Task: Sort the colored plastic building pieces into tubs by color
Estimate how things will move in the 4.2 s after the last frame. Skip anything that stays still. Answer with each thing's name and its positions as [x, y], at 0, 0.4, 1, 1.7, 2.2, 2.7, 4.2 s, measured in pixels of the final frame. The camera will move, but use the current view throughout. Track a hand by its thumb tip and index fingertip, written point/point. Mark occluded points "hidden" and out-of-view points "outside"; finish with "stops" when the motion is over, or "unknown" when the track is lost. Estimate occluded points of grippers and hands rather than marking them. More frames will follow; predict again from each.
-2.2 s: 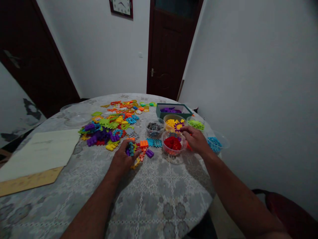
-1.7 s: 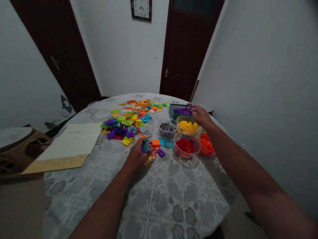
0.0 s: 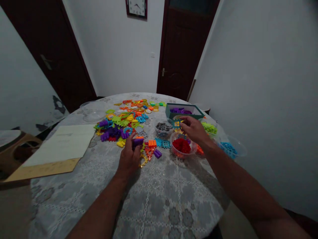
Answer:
blue toothed grid piece: [177, 123] [169, 121] [235, 142] hidden hidden hidden hidden
purple ribbed block: [138, 141] [139, 141] [140, 139] [154, 141] [175, 166] [185, 139] hidden
left hand: [139, 145]/[138, 135] [139, 145]/[140, 141] [141, 143]/[137, 136] [155, 144]/[151, 141] [172, 164]/[171, 169] [139, 167]/[137, 157] [147, 157]/[142, 139]
right hand: [180, 124]/[179, 120] [175, 123]/[172, 123] [241, 142]/[241, 138] [233, 150]/[228, 146] [177, 170]/[172, 160] [184, 138]/[180, 138] [179, 152]/[171, 145]

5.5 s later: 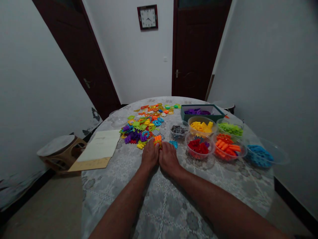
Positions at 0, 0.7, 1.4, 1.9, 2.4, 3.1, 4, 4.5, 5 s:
large orange ribbed block: [158, 139] [160, 140] [164, 139] [164, 139] [164, 140] [165, 143] [157, 145] [147, 141] [147, 140]
orange ribbed block: hidden hidden hidden hidden hidden hidden [165, 153] [158, 148] [158, 151]
lime green toothed ring piece: hidden hidden [158, 143] [160, 144] [161, 147] [165, 147] [161, 147] [152, 143] [154, 143]
left hand: [157, 145]/[156, 139] [156, 144]/[155, 141] [160, 145]/[159, 139] [161, 146]/[159, 138] [163, 149]/[161, 139] [167, 147]/[164, 140] [161, 150]/[159, 141] [155, 144]/[151, 139] [155, 144]/[151, 139]
right hand: [162, 150]/[160, 145] [163, 148]/[160, 144] [166, 144]/[164, 144] [167, 144]/[165, 144] [168, 145]/[167, 145] [168, 145]/[164, 142] unknown

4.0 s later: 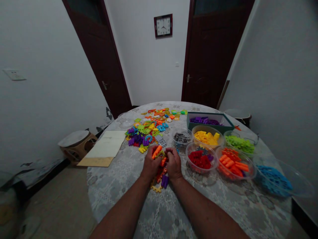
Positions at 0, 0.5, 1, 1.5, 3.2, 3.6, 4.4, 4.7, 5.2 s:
blue toothed square piece: hidden hidden [158, 157] [161, 154] [279, 163] hidden hidden hidden hidden
large orange ribbed block: [157, 152] [148, 147] [149, 147] [150, 146] [156, 146] [158, 148] [170, 152] [173, 155] [224, 157]
orange ribbed block: [163, 161] [157, 155] [157, 158] [157, 161] [161, 172] stops
lime green toothed ring piece: [161, 155] [153, 149] [155, 150] [155, 151] [160, 151] [161, 152] [163, 159] stops
left hand: [160, 158]/[160, 148] [155, 151]/[152, 145] [155, 151]/[153, 145] [157, 150]/[154, 147] [163, 151]/[159, 146] [164, 155]/[162, 148] [166, 158]/[170, 154] [168, 157]/[170, 158] [167, 155]/[167, 156]

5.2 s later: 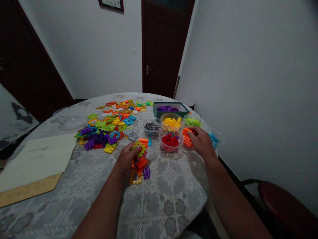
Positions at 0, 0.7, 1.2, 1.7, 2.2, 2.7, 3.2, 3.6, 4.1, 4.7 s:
orange ribbed block: [144, 141] [148, 147] [187, 132] hidden hidden hidden hidden hidden hidden hidden
lime green toothed ring piece: [140, 149] [143, 153] [140, 149] [141, 148] [159, 133] [198, 121] hidden hidden hidden hidden
orange toothed frame piece: hidden hidden hidden [137, 156] [140, 145] [139, 145] [144, 148] [161, 130] [174, 122] [184, 135]
orange toothed gear piece: hidden hidden hidden [132, 163] [132, 161] [133, 161] [136, 164] [135, 161] [130, 157] [128, 155]
left hand: [142, 147]/[142, 148] [146, 151]/[148, 150] [143, 147]/[142, 146] [141, 148]/[141, 144] [141, 149]/[142, 142] [141, 146]/[140, 144] [145, 149]/[145, 147] [140, 142]/[142, 143] [129, 138]/[134, 143] [123, 138]/[130, 144]
right hand: [189, 132]/[186, 129] [153, 149]/[151, 144] [188, 130]/[188, 129] [160, 146]/[156, 141] [164, 135]/[161, 133] [199, 120]/[199, 117] [149, 150]/[146, 147] [165, 129]/[164, 128] [179, 122]/[177, 120] [188, 132]/[185, 130]

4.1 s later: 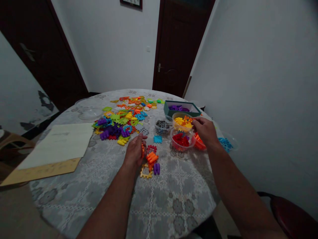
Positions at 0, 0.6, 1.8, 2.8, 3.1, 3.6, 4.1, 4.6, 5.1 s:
orange ribbed block: [153, 158] [153, 158] [153, 158] [153, 158] [153, 158] [153, 158] [153, 157] [154, 151] [150, 151]
orange toothed frame piece: [188, 121] [197, 135] hidden hidden hidden hidden hidden hidden hidden
orange toothed gear piece: [143, 150] [140, 149] [148, 141] [168, 150] [214, 133] hidden hidden hidden hidden
small purple ribbed block: [157, 169] [157, 169] [157, 169] [157, 169] [157, 169] [157, 169] [157, 168] [158, 164] [157, 160]
yellow toothed square frame: [146, 171] [146, 171] [146, 171] [146, 171] [146, 171] [146, 171] [146, 171] [150, 169] [153, 168]
left hand: [143, 132]/[146, 137] [137, 132]/[142, 138] [148, 138]/[144, 136] [163, 151]/[164, 151] [154, 144]/[156, 140] [146, 140]/[148, 138] [152, 152]/[157, 141] [157, 151]/[157, 147] [153, 150]/[152, 147]
right hand: [193, 122]/[191, 120] [201, 133]/[198, 131] [198, 140]/[194, 136] [171, 147]/[170, 146] [216, 133]/[215, 130] [213, 134]/[216, 135] [155, 182]/[157, 164] [156, 168]/[157, 159] [156, 164]/[159, 157]

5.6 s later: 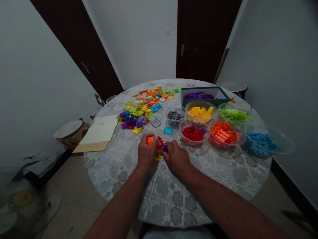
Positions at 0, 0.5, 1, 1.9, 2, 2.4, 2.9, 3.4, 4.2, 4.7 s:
orange ribbed block: [151, 141] [148, 132] [154, 130] [152, 129] [152, 130] [150, 129] [150, 129] [151, 130] [159, 130] [162, 132]
small purple ribbed block: [165, 149] [167, 148] [187, 118] hidden hidden hidden hidden hidden hidden hidden
red toothed square piece: [160, 143] [154, 135] [165, 133] [167, 131] [176, 125] hidden hidden hidden hidden hidden
yellow toothed square frame: [158, 155] [156, 146] [161, 145] [160, 144] [160, 144] [159, 144] [159, 146] [159, 146] [160, 148] [160, 154]
left hand: [155, 137]/[154, 136] [153, 129]/[151, 129] [163, 128]/[160, 127] [162, 129]/[160, 127] [162, 129]/[159, 127] [160, 128]/[160, 127] [158, 128]/[159, 127] [161, 129]/[161, 128] [164, 133]/[164, 124] [169, 139]/[172, 131]
right hand: [164, 153]/[167, 147] [163, 151]/[164, 145] [188, 119]/[187, 118] [170, 132]/[166, 131] [179, 126]/[175, 120] [186, 126]/[180, 120] [165, 143]/[160, 138] [167, 138]/[163, 135] [186, 124]/[182, 123] [169, 137]/[166, 132]

